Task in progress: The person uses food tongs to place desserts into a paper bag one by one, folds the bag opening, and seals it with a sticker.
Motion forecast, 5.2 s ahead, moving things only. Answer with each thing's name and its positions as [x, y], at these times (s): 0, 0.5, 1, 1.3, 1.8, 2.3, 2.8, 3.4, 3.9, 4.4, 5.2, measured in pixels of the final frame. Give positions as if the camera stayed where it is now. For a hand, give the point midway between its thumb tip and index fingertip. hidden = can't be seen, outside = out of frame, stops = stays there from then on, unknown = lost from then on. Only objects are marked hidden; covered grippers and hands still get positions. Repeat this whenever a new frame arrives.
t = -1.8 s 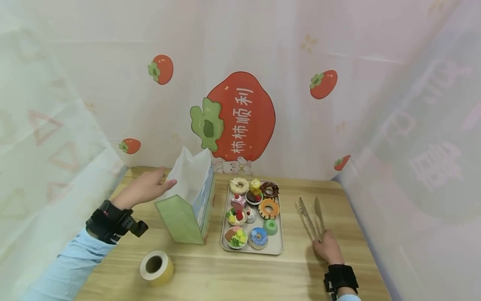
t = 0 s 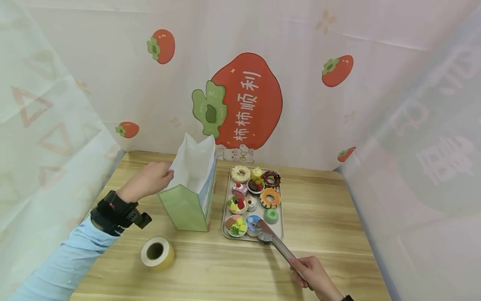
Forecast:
metal food tongs: [280, 246] [288, 247] [290, 244] [293, 240] [289, 219] [274, 195] [241, 162] [208, 169] [190, 182] [189, 181] [187, 179]
green and blue paper bag: [189, 186] [190, 186] [190, 187] [190, 187] [189, 188] [187, 189] [188, 189] [185, 190] [186, 194] [180, 195] [181, 194]
blue frosted donut: [254, 225] [261, 225] [263, 222] [265, 216] [261, 194] [242, 170] [205, 150] [183, 177] hidden hidden hidden
left hand: [166, 176] [166, 175] [167, 174] [167, 175] [163, 174] [160, 175] [160, 175] [158, 172] [159, 173] [156, 174] [151, 176]
right hand: [286, 268] [295, 272] [297, 267] [299, 264] [301, 248] [290, 225] [265, 187] [228, 176] [197, 181] [187, 188] [195, 176]

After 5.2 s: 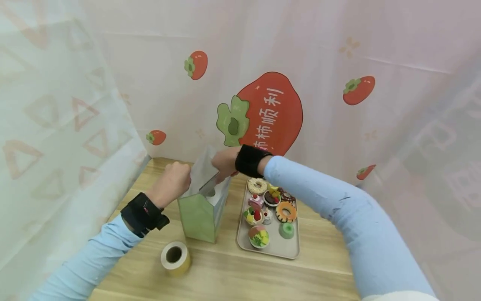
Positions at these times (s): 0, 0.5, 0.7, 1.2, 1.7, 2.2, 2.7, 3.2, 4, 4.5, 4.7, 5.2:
metal food tongs: [211, 184] [243, 169] [260, 177] [295, 213] [293, 245] [284, 248] [285, 251] [297, 250] [300, 192] [261, 176] [251, 176] [231, 179]
cupcake with yellow, green and brown toppings: [259, 237] [259, 237] [259, 237] [259, 237] [259, 237] [259, 237] [263, 236] [271, 231] [270, 168] [229, 163] [221, 169] [210, 183]
left hand: [180, 179] [178, 177] [177, 176] [177, 176] [178, 176] [179, 177] [178, 178] [178, 178] [180, 178] [184, 177] [186, 178] [190, 177]
right hand: [219, 181] [262, 177] [283, 191] [309, 229] [306, 262] [295, 266] [294, 267] [308, 270] [317, 214] [280, 192] [269, 188] [240, 180]

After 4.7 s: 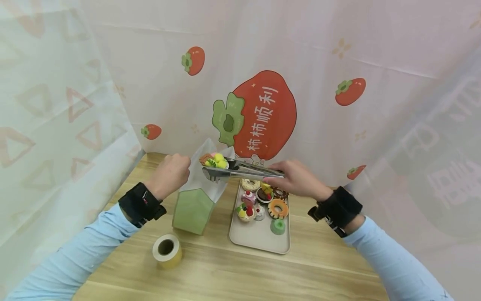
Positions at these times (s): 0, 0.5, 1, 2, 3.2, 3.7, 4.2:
metal food tongs: [243, 171] [224, 173] [207, 179] [205, 184] [249, 167] [275, 179] [277, 205]
cupcake with yellow, green and brown toppings: [215, 163] [204, 176] [197, 183] hidden [209, 185] stops
right hand: [261, 183] [233, 174] [210, 177] [206, 185] [264, 179] [290, 196] [290, 222]

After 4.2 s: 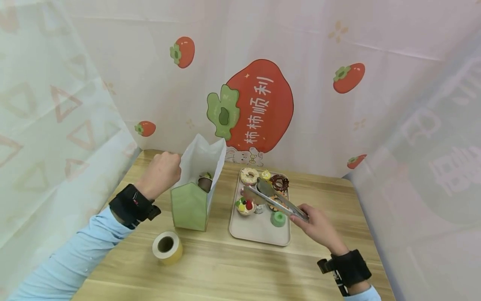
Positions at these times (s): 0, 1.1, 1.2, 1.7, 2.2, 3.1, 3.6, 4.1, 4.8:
metal food tongs: [275, 200] [260, 226] [260, 226] [256, 224] [257, 224] [274, 216] [275, 182] [237, 170] [222, 182]
cream tart with red, green and yellow fruit: [246, 207] [246, 207] [246, 204] [244, 203] [245, 203] [257, 191] [247, 152] [207, 155] [196, 188]
right hand: [289, 216] [269, 245] [267, 244] [259, 241] [262, 244] [280, 234] [286, 202] [254, 186] [227, 185]

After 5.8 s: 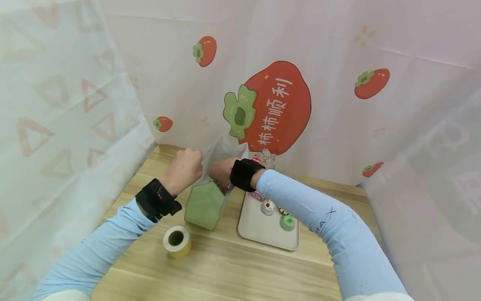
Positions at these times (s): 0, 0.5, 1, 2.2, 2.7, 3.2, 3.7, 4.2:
metal food tongs: [226, 178] [221, 177] [243, 167] [315, 240] [308, 238] [312, 242] [314, 239] [302, 209]
small green cake: [288, 222] [288, 222] [288, 222] [288, 222] [288, 222] [292, 223] [292, 217] [275, 181]
right hand: [221, 186] [229, 178] [258, 173] [325, 259] [316, 258] [319, 264] [323, 259] [312, 234]

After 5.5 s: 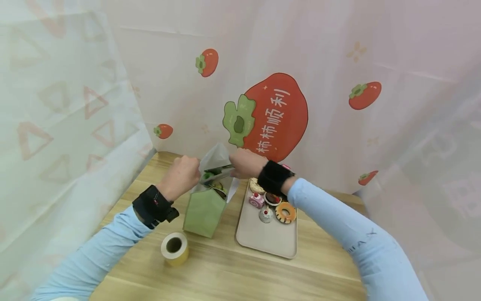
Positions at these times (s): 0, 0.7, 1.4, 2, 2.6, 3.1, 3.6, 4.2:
metal food tongs: [219, 173] [211, 179] [248, 163] [308, 200] [316, 217] [312, 221] [312, 223] [320, 220]
orange striped donut: [286, 212] [286, 212] [286, 212] [286, 212] [286, 212] [286, 212] [287, 210] [292, 204]
right hand: [231, 173] [219, 174] [259, 171] [320, 221] [325, 236] [317, 237] [317, 239] [327, 238]

